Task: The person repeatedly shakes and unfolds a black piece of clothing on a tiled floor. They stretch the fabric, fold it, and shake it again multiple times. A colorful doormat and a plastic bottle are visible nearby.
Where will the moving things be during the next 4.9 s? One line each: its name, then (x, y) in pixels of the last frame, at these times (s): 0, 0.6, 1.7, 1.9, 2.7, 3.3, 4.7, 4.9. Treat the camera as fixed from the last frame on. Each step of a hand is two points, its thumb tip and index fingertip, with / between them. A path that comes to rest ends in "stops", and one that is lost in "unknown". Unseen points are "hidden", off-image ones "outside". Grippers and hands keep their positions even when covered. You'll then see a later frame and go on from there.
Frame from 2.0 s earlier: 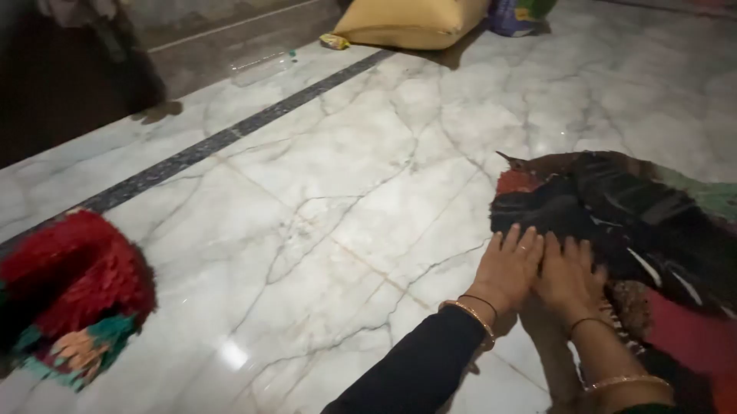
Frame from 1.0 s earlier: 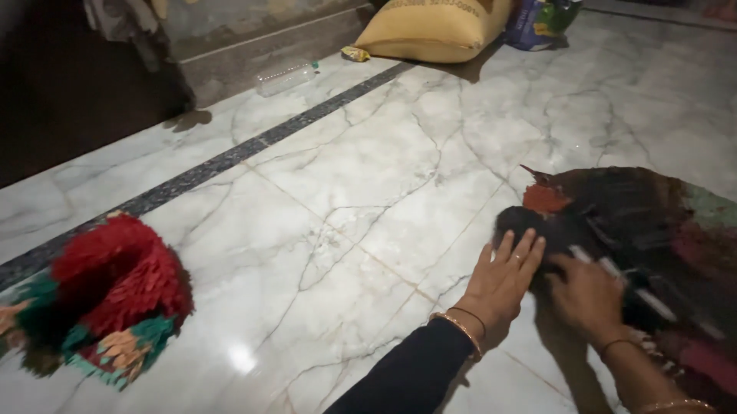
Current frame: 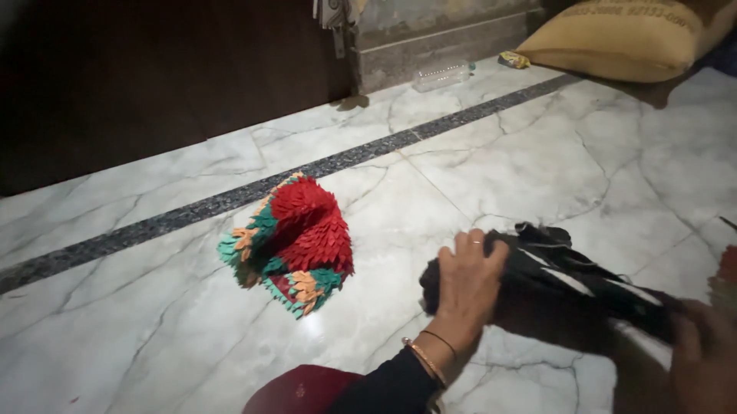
black cloth with white stripes: (553, 282) (539, 275) (546, 283) (538, 292) (613, 240) (638, 250) (562, 295) (561, 311)
left hand: (489, 266)/(498, 249) (510, 312)/(533, 290) (516, 313)/(539, 301) (497, 296)/(513, 279) (476, 221)/(485, 215) (523, 259)/(538, 242) (555, 340)/(589, 337) (560, 303)/(563, 262)
right hand: (674, 319)/(677, 319) (610, 358)/(601, 330) (570, 368)/(579, 339) (614, 320)/(621, 303) (701, 297)/(710, 281) (736, 318)/outside (544, 365)/(553, 341) (589, 311)/(599, 312)

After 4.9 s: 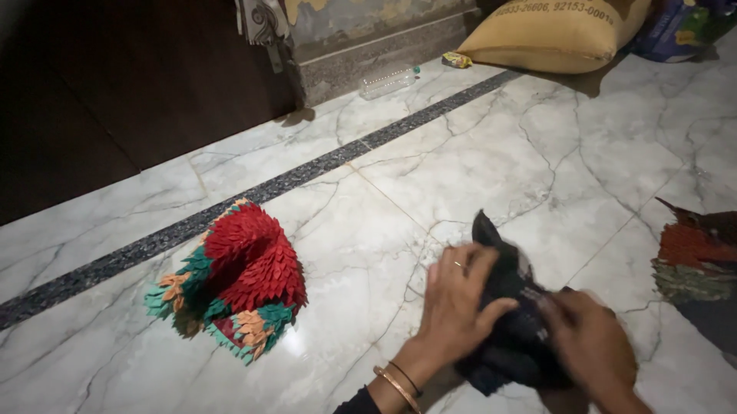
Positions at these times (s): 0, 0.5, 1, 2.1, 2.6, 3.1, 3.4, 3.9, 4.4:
black cloth with white stripes: (516, 310) (532, 321) (541, 257) (523, 262) (502, 327) (509, 327) (562, 278) (502, 293) (499, 316)
left hand: (508, 307)/(505, 265) (476, 284)/(465, 285) (489, 292)/(484, 274) (477, 248)/(470, 236) (494, 310)/(475, 272) (469, 340)/(455, 325) (516, 317)/(507, 273) (491, 338)/(471, 309) (456, 340)/(464, 325)
right hand: (542, 306)/(552, 305) (537, 354)/(543, 331) (568, 305)/(567, 288) (613, 270)/(619, 254) (530, 301)/(538, 315) (516, 328)/(528, 320) (628, 266)/(637, 266) (540, 304)/(546, 299) (519, 345)/(519, 318)

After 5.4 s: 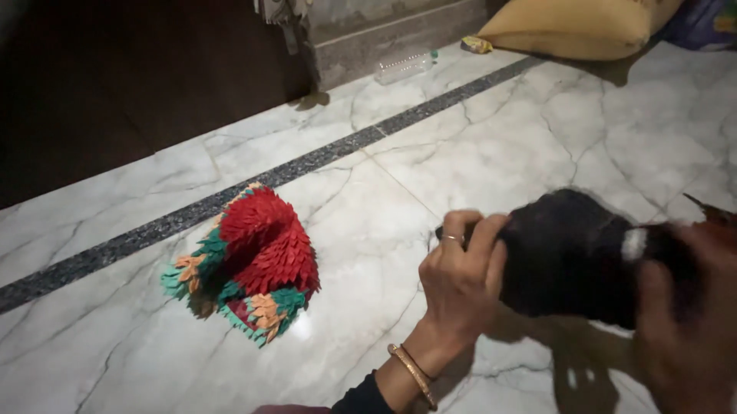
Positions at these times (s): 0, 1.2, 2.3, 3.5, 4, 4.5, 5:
black cloth with white stripes: (564, 255) (547, 292) (510, 306) (519, 264) (536, 262) (546, 285) (553, 273)
left hand: (500, 243)/(505, 222) (512, 269)/(509, 249) (483, 322)/(492, 309) (516, 289)/(513, 273) (512, 279)/(512, 260) (516, 285)/(517, 261) (483, 248)/(480, 222)
right hand: (637, 275)/(658, 245) (604, 297)/(621, 247) (548, 350)/(543, 301) (528, 305)/(531, 262) (573, 304)/(566, 286) (569, 316)/(567, 312) (658, 281)/(647, 260)

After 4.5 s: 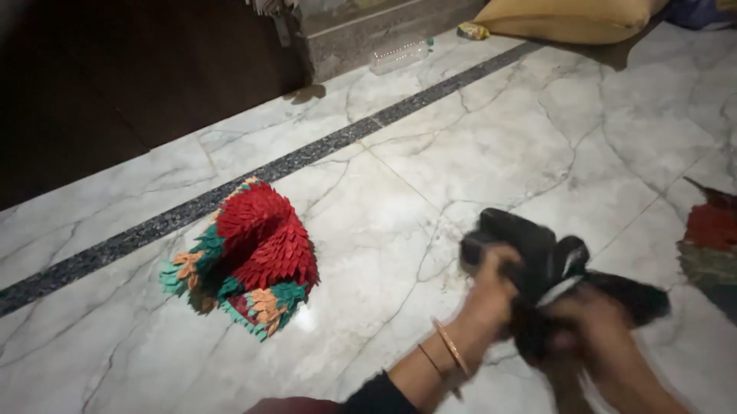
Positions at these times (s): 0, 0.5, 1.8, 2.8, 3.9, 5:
black cloth with white stripes: (544, 274) (550, 261) (551, 263) (530, 288) (556, 260) (531, 289)
left hand: (512, 274)/(514, 250) (480, 238)/(476, 211) (466, 225)/(461, 204) (520, 297)/(527, 280) (449, 219)/(453, 207) (487, 244)/(494, 251)
right hand: (567, 304)/(565, 300) (656, 267)/(645, 246) (677, 262)/(685, 247) (561, 336)/(559, 300) (694, 236)/(700, 225) (580, 271)/(580, 248)

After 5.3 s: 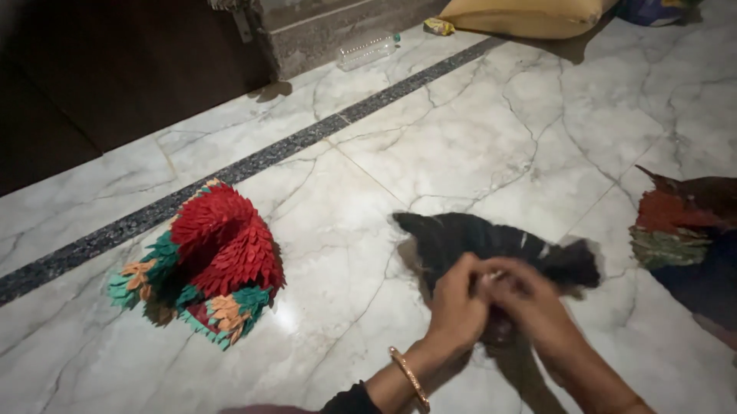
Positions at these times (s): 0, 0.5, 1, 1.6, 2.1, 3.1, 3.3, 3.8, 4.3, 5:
black cloth with white stripes: (489, 247) (487, 278) (491, 244) (476, 251) (484, 259) (490, 245) (477, 229) (489, 234) (488, 231) (483, 254)
left hand: (483, 266)/(480, 269) (455, 288)/(410, 273) (430, 268)/(442, 256) (478, 264)/(488, 255) (457, 248)/(474, 251) (409, 220)/(430, 217) (388, 219)/(426, 217) (396, 220)/(432, 219) (404, 225)/(443, 219) (458, 252)/(490, 253)
right hand: (504, 282)/(507, 268) (542, 313)/(564, 282) (600, 273)/(590, 268) (513, 269)/(511, 254) (549, 258)/(530, 249) (572, 247)/(550, 234) (608, 279)/(581, 273) (622, 249)/(587, 241) (599, 271)/(590, 256) (557, 265)/(532, 253)

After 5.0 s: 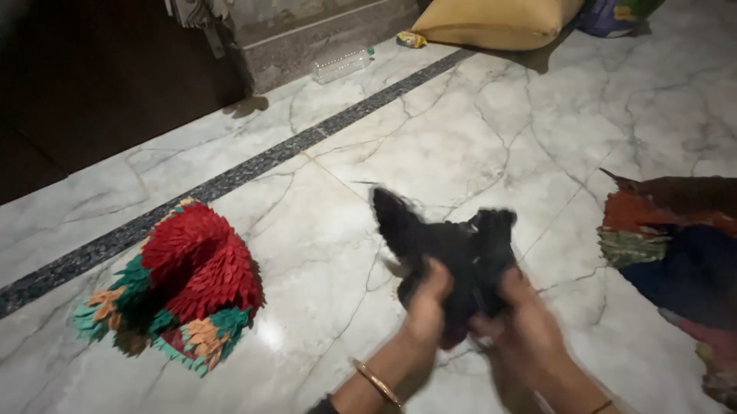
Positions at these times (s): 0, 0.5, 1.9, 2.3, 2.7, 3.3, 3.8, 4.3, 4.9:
black cloth with white stripes: (458, 259) (460, 265) (465, 251) (459, 245) (462, 228) (455, 235) (443, 224) (444, 237) (469, 261)
left hand: (434, 258)/(466, 257) (417, 251)/(445, 251) (468, 274)/(463, 257) (425, 251)/(441, 241) (335, 208)/(373, 192) (378, 221)/(415, 213) (376, 226)/(410, 214) (384, 226)/(413, 220) (448, 262)/(466, 269)
right hand: (528, 265)/(504, 255) (525, 266)/(514, 253) (515, 269)/(502, 266) (544, 269)/(526, 265) (635, 251)/(610, 238) (609, 250)/(577, 244) (592, 243)/(571, 242) (588, 259)/(575, 260) (527, 275)/(514, 267)

